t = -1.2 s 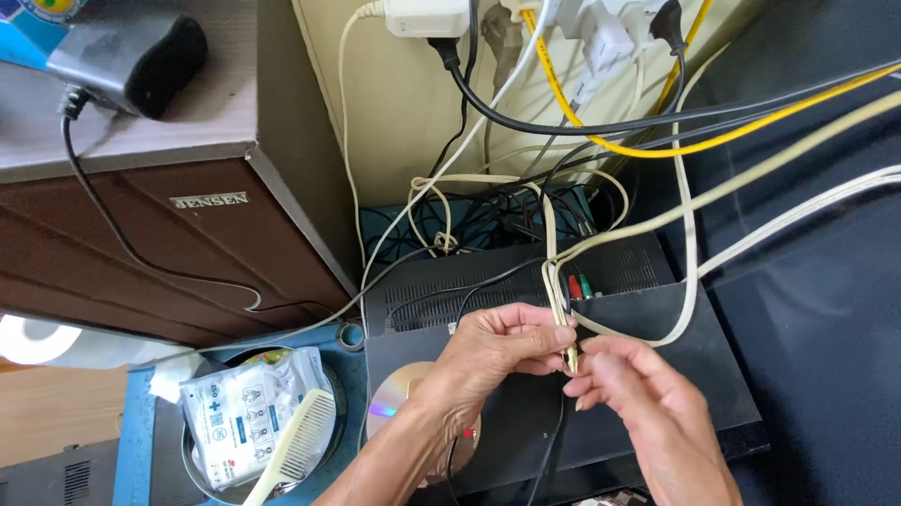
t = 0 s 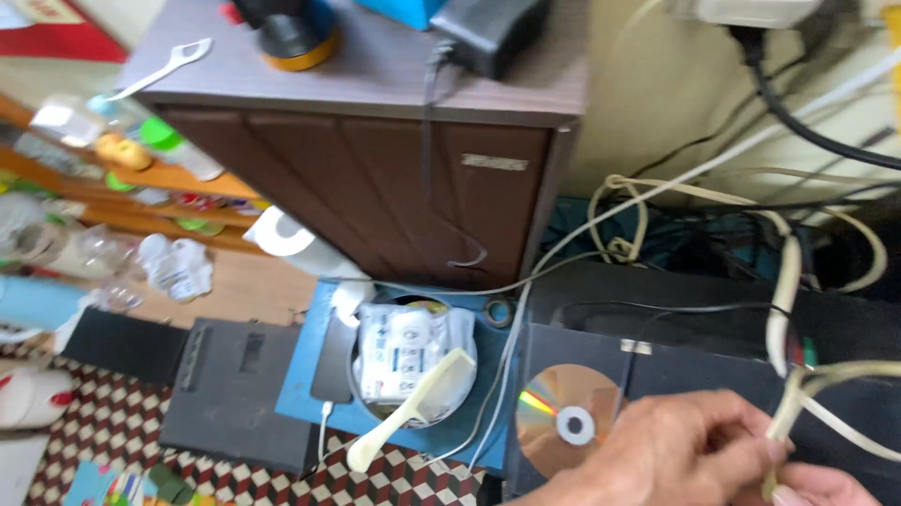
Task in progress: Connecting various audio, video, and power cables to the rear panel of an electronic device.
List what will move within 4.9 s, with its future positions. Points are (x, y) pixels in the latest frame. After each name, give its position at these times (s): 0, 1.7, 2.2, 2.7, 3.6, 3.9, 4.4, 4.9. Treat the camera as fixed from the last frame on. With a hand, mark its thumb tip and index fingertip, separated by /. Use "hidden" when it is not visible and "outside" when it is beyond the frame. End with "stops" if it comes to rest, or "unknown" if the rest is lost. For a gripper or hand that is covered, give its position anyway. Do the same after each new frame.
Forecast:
cream audio cable with metal plugs: (791, 401) hidden hidden outside outside outside hidden hidden
knotted cream speaker wire: (636, 218) (636, 218) (636, 218) (636, 218) (636, 218) (636, 218) (626, 197) (624, 204)
thin grey wire: (542, 273) (542, 273) (542, 273) (542, 273) (542, 273) (542, 273) (594, 269) (595, 268)

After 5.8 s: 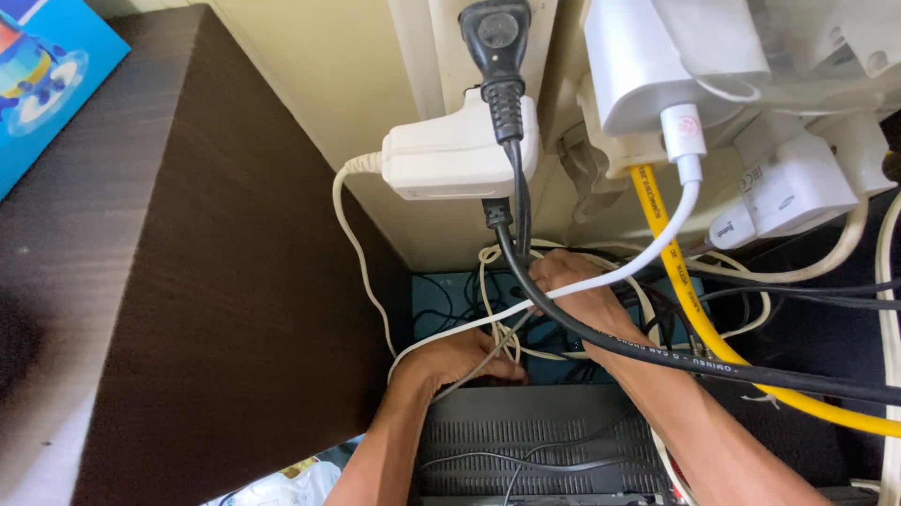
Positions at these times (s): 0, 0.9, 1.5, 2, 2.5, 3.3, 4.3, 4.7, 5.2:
knotted cream speaker wire: (490, 288) (504, 286) (515, 279) (510, 279) (504, 284) (503, 285) (492, 288) stops
thin grey wire: (481, 365) (476, 377) (477, 377) (476, 374) (472, 385) (469, 388) hidden hidden hidden
left hand: (536, 379)/(516, 380) (534, 367)/(503, 362) (535, 358)/(519, 350) (525, 356)/(515, 345) (490, 359)/(492, 368) (499, 362)/(499, 364) (468, 347)/(473, 338) (485, 379)/(490, 383) (487, 376)/(496, 385)
right hand: (534, 253)/(525, 290) (535, 316)/(519, 349) (531, 318)/(538, 350) (526, 313)/(525, 334) (507, 339)/(505, 336) (502, 350)/(501, 343) (509, 353)/(501, 344) (509, 351)/(503, 347) (501, 345)/(506, 350)

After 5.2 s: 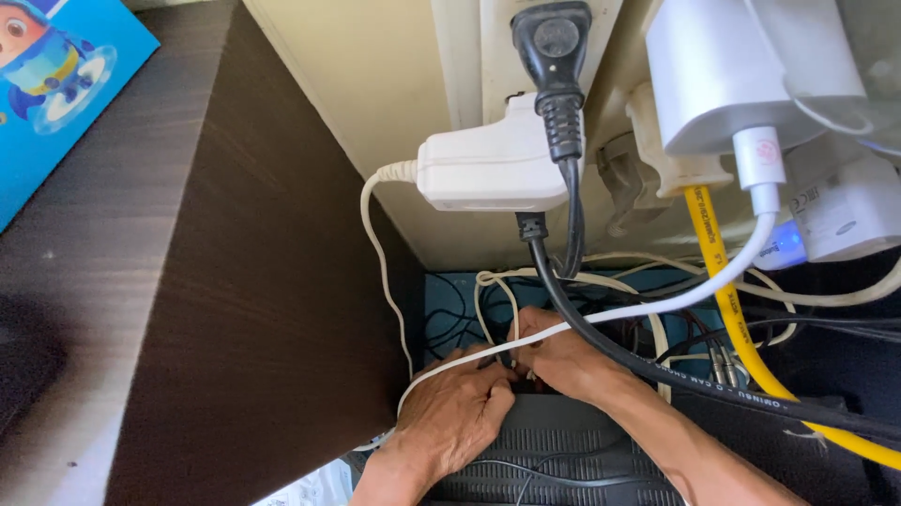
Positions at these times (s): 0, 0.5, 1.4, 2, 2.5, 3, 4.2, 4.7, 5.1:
left hand: (503, 383)/(511, 391) (502, 384)/(502, 399) (504, 384)/(508, 405) (505, 386)/(502, 407) (503, 384)/(504, 403) (503, 383)/(508, 403) (504, 385)/(506, 408) stops

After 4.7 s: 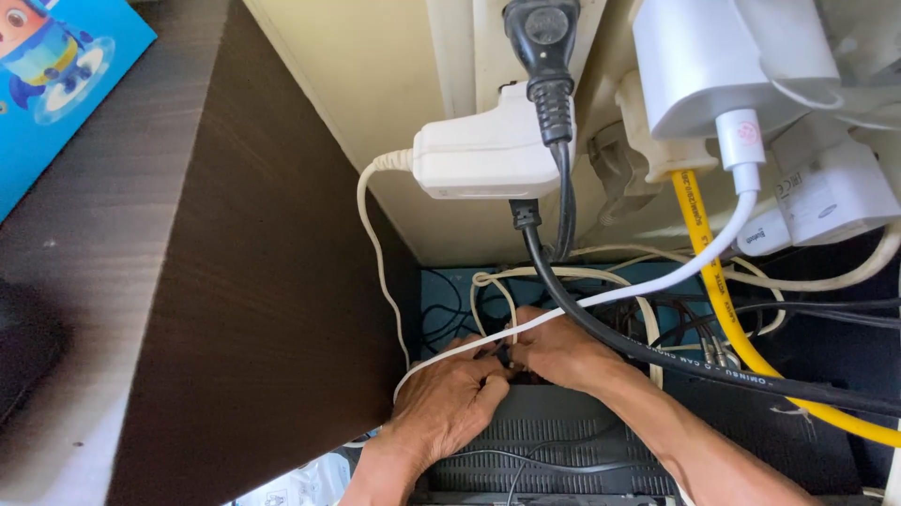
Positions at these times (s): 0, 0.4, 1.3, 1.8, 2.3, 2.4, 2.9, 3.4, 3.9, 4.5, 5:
left hand: (498, 376)/(498, 399) (500, 377)/(496, 396) (499, 374)/(497, 396) (501, 375)/(504, 396) (499, 375)/(508, 393) (497, 375)/(505, 394) (497, 373)/(510, 394) (495, 375)/(513, 387) (496, 376)/(511, 392) (495, 369)/(512, 385) (483, 356)/(499, 348)
right hand: (516, 350)/(517, 352) (517, 352)/(514, 354) (510, 355)/(515, 357) (508, 357)/(516, 359) (504, 357)/(522, 359) (503, 355)/(521, 361) (503, 350)/(525, 362) (503, 357)/(529, 366) (512, 355)/(532, 367) (505, 352)/(533, 364) (515, 339)/(512, 353)

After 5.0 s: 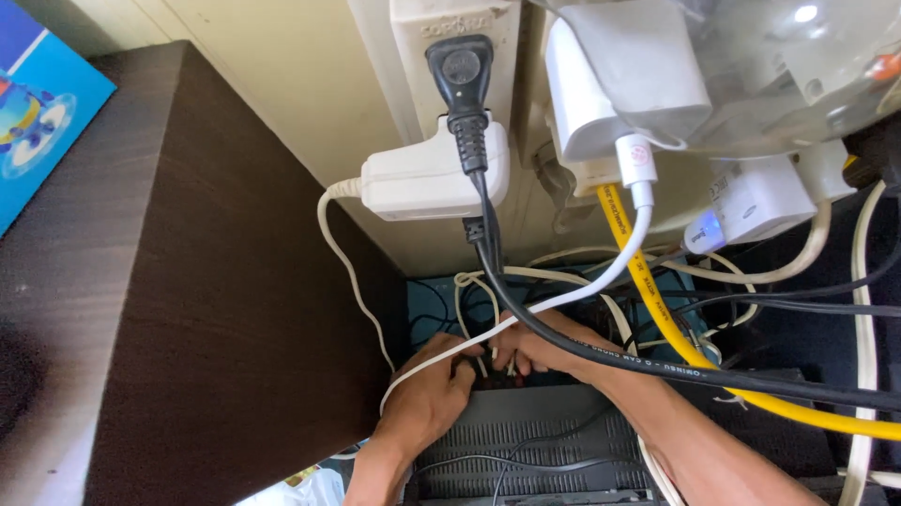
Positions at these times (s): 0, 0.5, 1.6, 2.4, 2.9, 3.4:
knotted cream speaker wire: (490, 295) (488, 295) (521, 426) (531, 449) stops
left hand: (464, 363)/(481, 354) (480, 365)/(490, 371) outside outside outside outside
right hand: (496, 343)/(494, 357) (485, 340)/(490, 355) (539, 500)/outside outside outside outside

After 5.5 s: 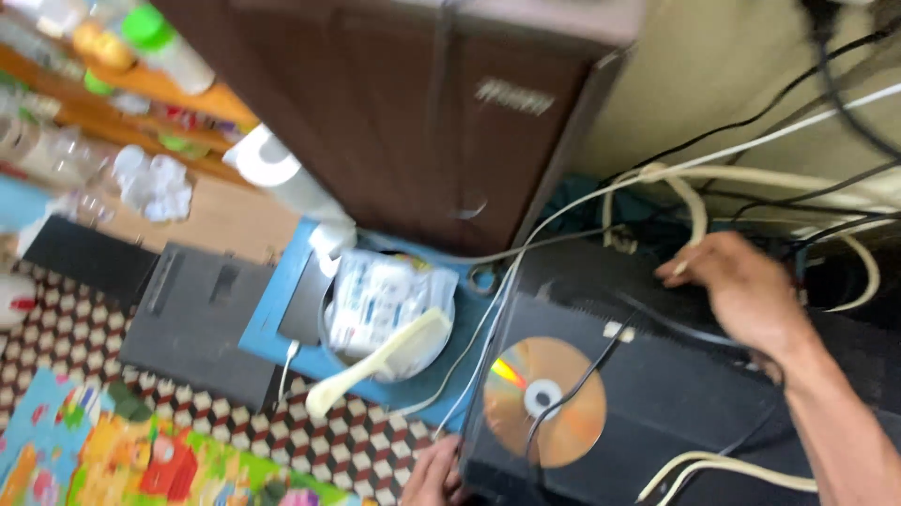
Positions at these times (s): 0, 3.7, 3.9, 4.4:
knotted cream speaker wire: (693, 208) (634, 204) (636, 207) (637, 213)
thin grey wire: (542, 245) (553, 263) (585, 256) (600, 254)
right hand: (693, 255)/(675, 267) (640, 241)/(634, 242) (635, 245)/(633, 249) (643, 251)/(636, 251)

